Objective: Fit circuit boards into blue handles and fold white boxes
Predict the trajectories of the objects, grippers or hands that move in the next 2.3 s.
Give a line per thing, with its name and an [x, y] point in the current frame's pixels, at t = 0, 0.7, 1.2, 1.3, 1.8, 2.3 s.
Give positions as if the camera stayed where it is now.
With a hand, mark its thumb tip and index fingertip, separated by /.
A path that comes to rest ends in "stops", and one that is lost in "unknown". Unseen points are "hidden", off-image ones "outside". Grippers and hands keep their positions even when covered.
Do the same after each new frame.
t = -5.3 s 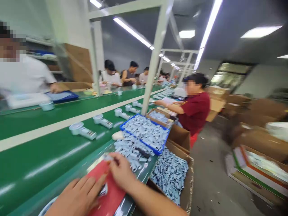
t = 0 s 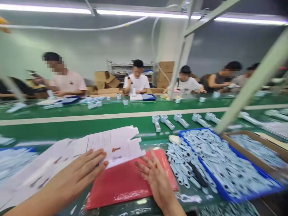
white printed box: [115, 147] [146, 154] [148, 136] [152, 137] [171, 146] [179, 155]
left hand: [86, 175]/[105, 168] [144, 149]/[150, 141] [140, 148]/[143, 128] [142, 147]/[145, 125] [155, 152]/[155, 133] [152, 158]/[161, 147]
right hand: [153, 164]/[149, 151] [150, 167]/[152, 158] [170, 153]/[174, 141] [164, 156]/[173, 140] [174, 157]/[181, 141] [170, 156]/[164, 151]

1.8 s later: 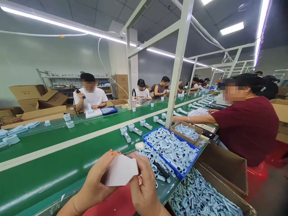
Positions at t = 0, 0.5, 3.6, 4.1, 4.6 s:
white printed box: [121, 170] [124, 179] [119, 126] [115, 133] [115, 133]
left hand: [120, 177]/[114, 155] [117, 186]/[119, 171] unknown
right hand: [135, 173]/[136, 155] [128, 176]/[124, 173] [125, 129]/[129, 128] [72, 206]/[77, 194] [25, 214]/[29, 212]

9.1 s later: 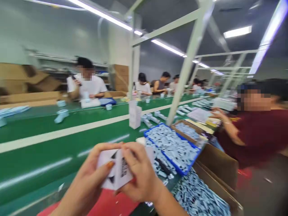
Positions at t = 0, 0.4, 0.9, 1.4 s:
white printed box: [118, 168] [115, 170] [118, 174] [112, 166]
right hand: [111, 191]/[119, 150] [117, 186]/[123, 152] [117, 188]/[123, 152] [110, 190]/[118, 151]

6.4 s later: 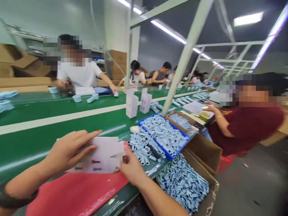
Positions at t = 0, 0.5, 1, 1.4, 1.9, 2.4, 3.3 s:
white printed box: [99, 155] [97, 170] [90, 143] [104, 150] [106, 151] [65, 157] [86, 158]
left hand: [91, 145]/[97, 133] [92, 179]/[103, 151] [96, 158]/[89, 126] [105, 157]/[99, 132] [102, 155]/[102, 146] [16, 176]/[47, 154] [74, 154]/[75, 137]
right hand: [110, 162]/[111, 156] [113, 154]/[116, 155] [85, 181]/[102, 146] [118, 154]/[115, 142] [116, 148]/[105, 149] [68, 185]/[91, 124] [86, 169]/[81, 139]

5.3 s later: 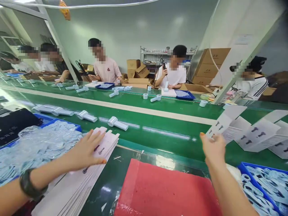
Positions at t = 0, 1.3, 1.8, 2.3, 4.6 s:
white printed box: [92, 157] [182, 180] [198, 165] [236, 207] hidden
right hand: [200, 133]/[213, 133] [184, 168]/[183, 169] outside [245, 214]/outside unknown

